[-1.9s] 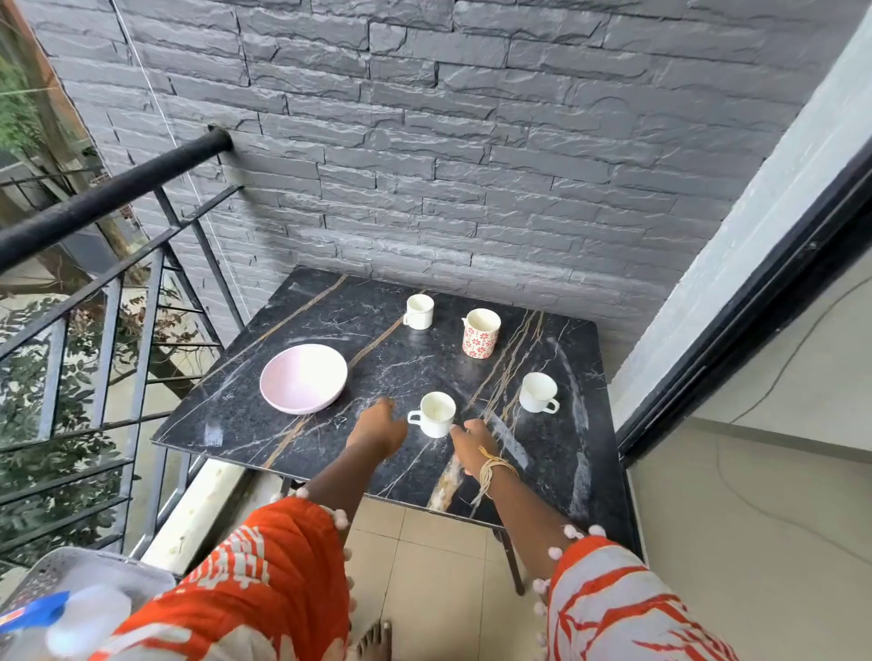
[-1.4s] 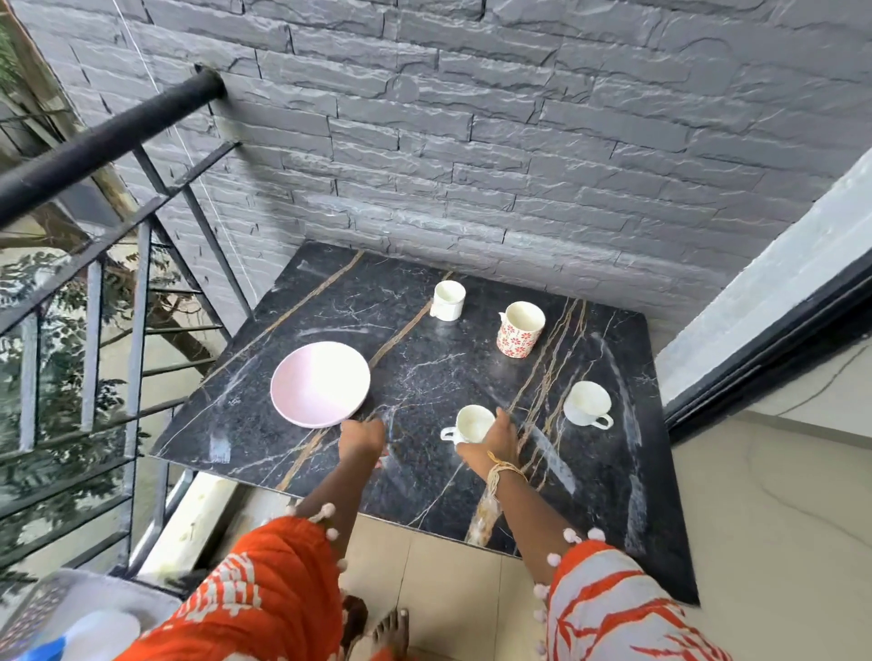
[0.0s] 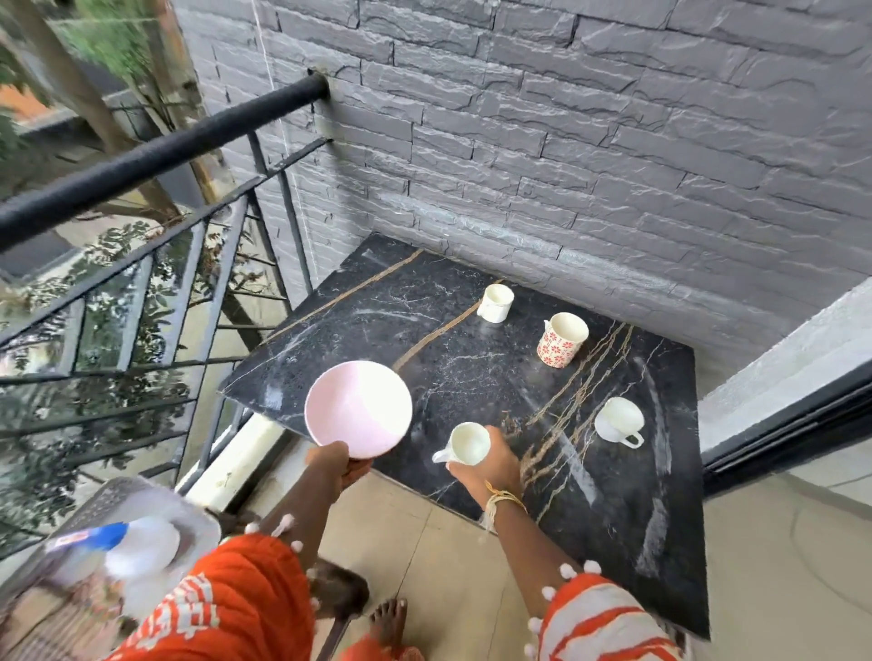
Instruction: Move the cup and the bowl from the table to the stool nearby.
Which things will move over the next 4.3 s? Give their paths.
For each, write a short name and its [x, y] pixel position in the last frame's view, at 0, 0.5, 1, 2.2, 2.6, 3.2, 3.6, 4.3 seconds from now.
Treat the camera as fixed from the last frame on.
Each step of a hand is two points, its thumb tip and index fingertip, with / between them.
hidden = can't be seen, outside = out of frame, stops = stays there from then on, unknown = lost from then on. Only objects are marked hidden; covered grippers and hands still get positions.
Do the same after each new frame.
pink bowl: [358, 409] [289, 595] outside outside outside stops
small white cup: [467, 446] [419, 584] [316, 609] [230, 574] stops
small white cup: [619, 421] [619, 421] [619, 421] [619, 421] [619, 421] [619, 421] [619, 421] [611, 395]
left hand: [343, 460]/[337, 453] outside/[272, 647] outside outside outside [485, 544]/[486, 551] [551, 458]/[557, 472] [576, 364]/[541, 343]
right hand: [444, 470]/[475, 437] [390, 625]/[425, 566] [288, 647]/[324, 592] [247, 606]/[268, 551] [305, 628]/[322, 584] [532, 538]/[541, 507] [607, 460]/[625, 442] [591, 397]/[622, 389]

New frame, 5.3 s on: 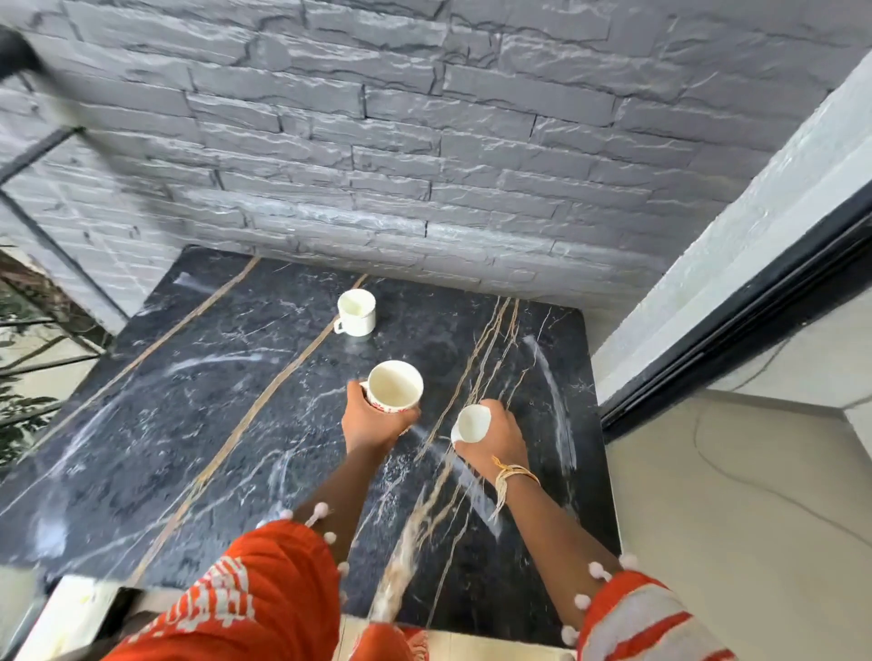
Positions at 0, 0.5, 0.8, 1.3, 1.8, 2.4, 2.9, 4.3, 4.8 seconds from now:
small white cup: [471, 425] [394, 603] outside outside outside outside stops
red floral mug: [394, 388] [264, 634] outside outside outside outside outside stops
small white cup: [356, 312] [356, 312] [356, 312] [356, 312] [356, 312] [356, 312] [356, 312] [349, 313] [278, 424]
left hand: [419, 409]/[377, 390] outside outside outside outside outside outside [330, 439]/[295, 392] [251, 484]/[231, 462]
right hand: [455, 445]/[475, 408] [363, 656]/[385, 580] outside outside outside outside outside [334, 332]/[340, 300] [264, 429]/[266, 391]

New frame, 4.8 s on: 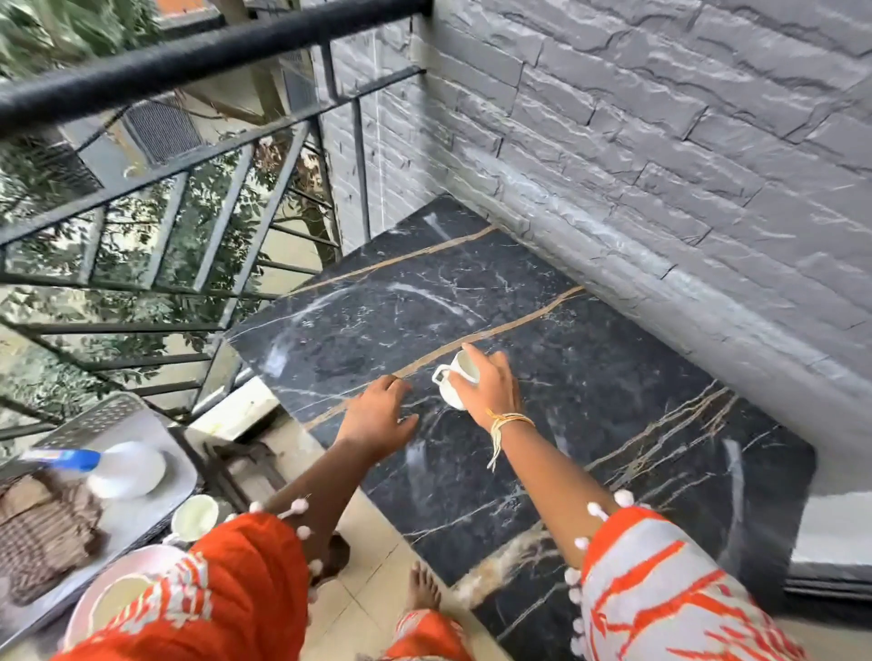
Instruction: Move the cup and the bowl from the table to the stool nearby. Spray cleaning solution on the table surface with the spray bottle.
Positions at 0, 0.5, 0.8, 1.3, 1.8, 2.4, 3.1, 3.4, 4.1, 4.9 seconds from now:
small white cup: [459, 379] [281, 533] outside outside outside [30, 660] outside stops
left hand: [419, 414]/[411, 386] [204, 575]/[215, 555] outside outside outside outside outside outside [75, 632]/[86, 623] [69, 547]/[77, 534]
right hand: [450, 376]/[464, 346] [247, 546]/[276, 498] outside/[137, 632] outside outside outside outside outside outside [160, 518]/[164, 508]

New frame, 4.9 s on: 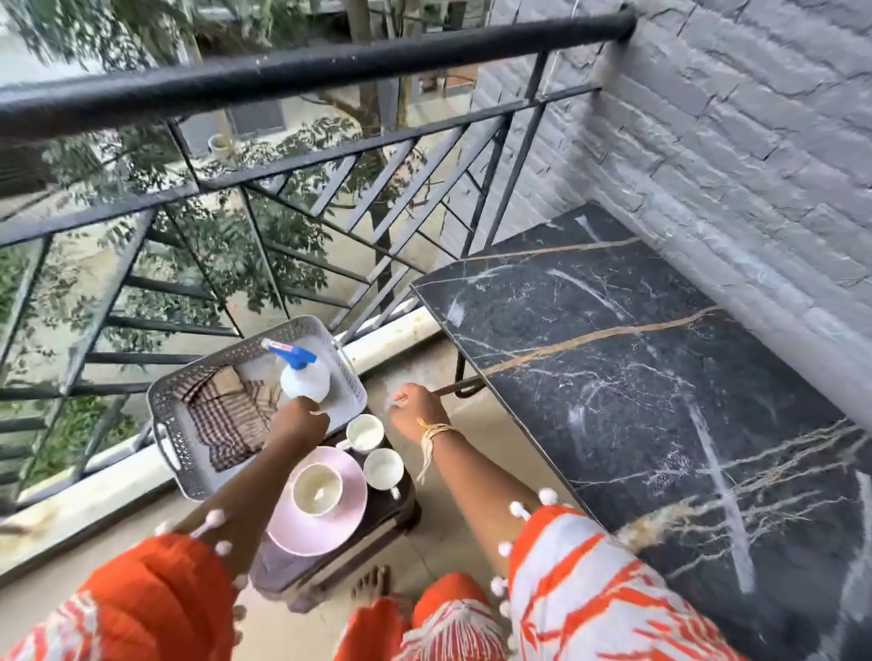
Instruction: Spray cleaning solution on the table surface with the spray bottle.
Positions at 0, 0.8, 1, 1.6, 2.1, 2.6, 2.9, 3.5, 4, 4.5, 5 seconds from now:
spray bottle with blue nozzle: [302, 375] [295, 373] [298, 373] [376, 362] [504, 380] [577, 405] [617, 386] [635, 331] [619, 288] [647, 321] [645, 342]
brown checkered cloth: [232, 413] [228, 408] [225, 409] [330, 321] [456, 320] [546, 330] [573, 324] [552, 285] [545, 292] [541, 299] [537, 312]
left hand: [316, 417]/[313, 411] [268, 428]/[249, 422] [248, 430]/[235, 424] [315, 307]/[320, 304] [443, 286]/[453, 286] [538, 283]/[560, 297] [583, 280]/[596, 297] [554, 251]/[554, 255] [551, 255]/[544, 257] [551, 262]/[535, 269] [546, 274]/[547, 282]
right hand: [390, 409]/[386, 404] [284, 370]/[294, 363] [288, 350]/[303, 356] [362, 299]/[370, 304] [516, 309]/[521, 311] [604, 329]/[600, 342] [637, 315]/[638, 323] [674, 252]/[643, 273] [645, 222]/[635, 237] [681, 259]/[670, 272] [682, 280]/[671, 292]

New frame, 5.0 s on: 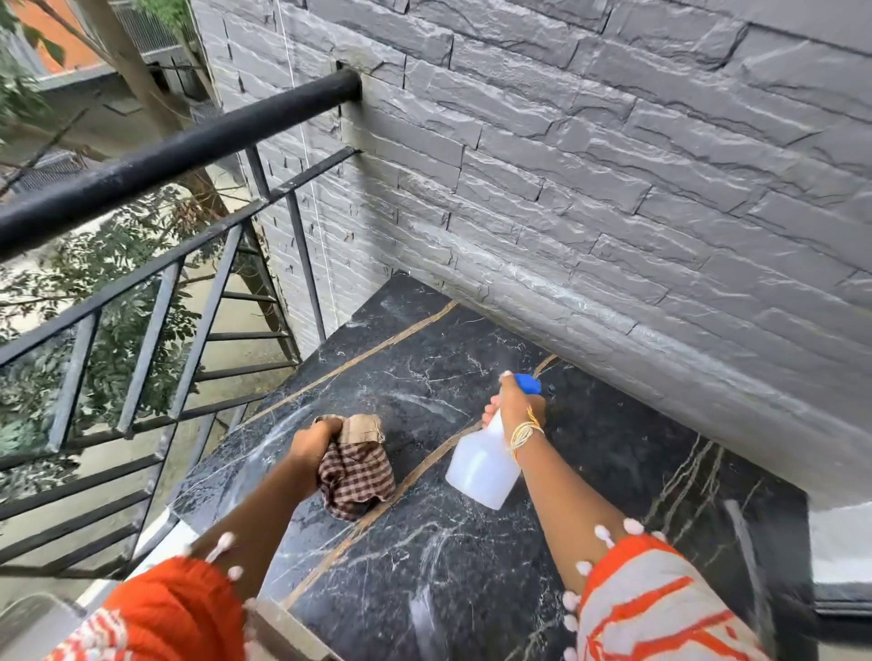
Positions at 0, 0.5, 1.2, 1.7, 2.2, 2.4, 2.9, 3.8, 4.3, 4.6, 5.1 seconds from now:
spray bottle with blue nozzle: [488, 455] [421, 463] [468, 505] [470, 561] [378, 581] [346, 601] [321, 647] outside outside outside outside
brown checkered cloth: [354, 466] [334, 489] [331, 524] [320, 576] [244, 620] [196, 650] outside outside outside outside outside
left hand: [341, 427]/[349, 432] [319, 450]/[325, 453] [316, 484]/[318, 492] [293, 532]/[295, 536] [209, 582]/[229, 572] [168, 603]/[183, 607] [134, 643]/[145, 649] outside outside outside outside
right hand: [500, 376]/[491, 397] [419, 373]/[408, 389] [487, 416]/[475, 436] [496, 466]/[478, 490] [380, 481]/[370, 499] [337, 497]/[324, 519] [309, 535]/[295, 553] [362, 643]/outside outside outside outside

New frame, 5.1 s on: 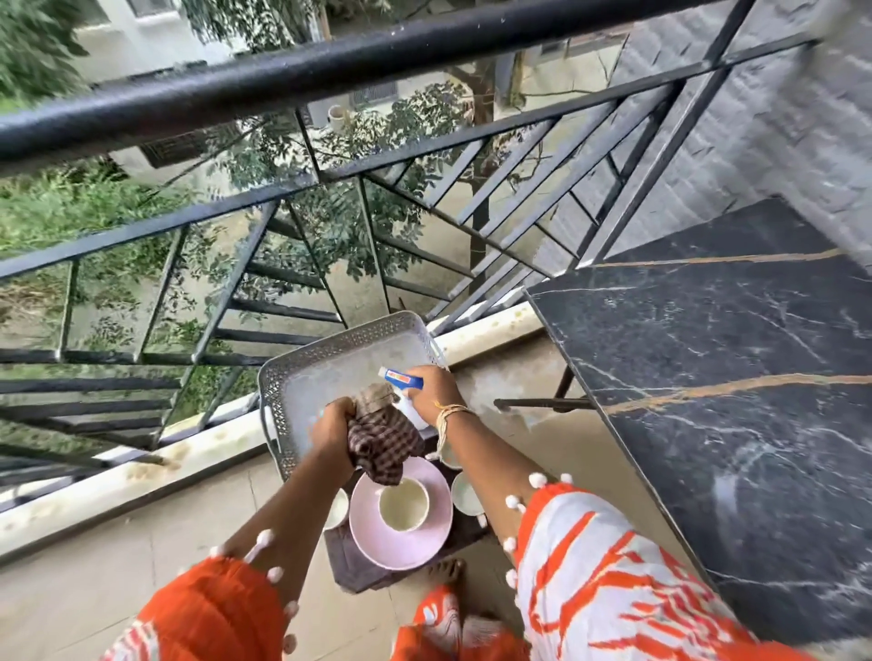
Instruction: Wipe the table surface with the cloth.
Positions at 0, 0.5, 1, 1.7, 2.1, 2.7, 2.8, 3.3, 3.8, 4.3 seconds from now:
brown checkered cloth: [383, 435] [536, 428] [781, 398] [672, 310] [720, 278] [634, 280] [682, 270] [585, 313] [719, 264] [703, 268]
left hand: [367, 403]/[367, 411] [523, 390]/[550, 402] [749, 359]/[746, 350] [600, 283]/[584, 271] [546, 282]/[539, 297] [522, 294]/[546, 302] [522, 295]/[545, 301] [520, 296]/[536, 305] [562, 287]/[545, 268] [684, 292]/[634, 249]
right hand: [408, 398]/[404, 391] [573, 373]/[547, 393] [798, 374]/[826, 384] [661, 322]/[663, 286] [685, 272]/[703, 253] [616, 281]/[615, 258] [654, 270]/[658, 248] [562, 319]/[554, 296] [689, 262]/[697, 242] [684, 268]/[679, 246]

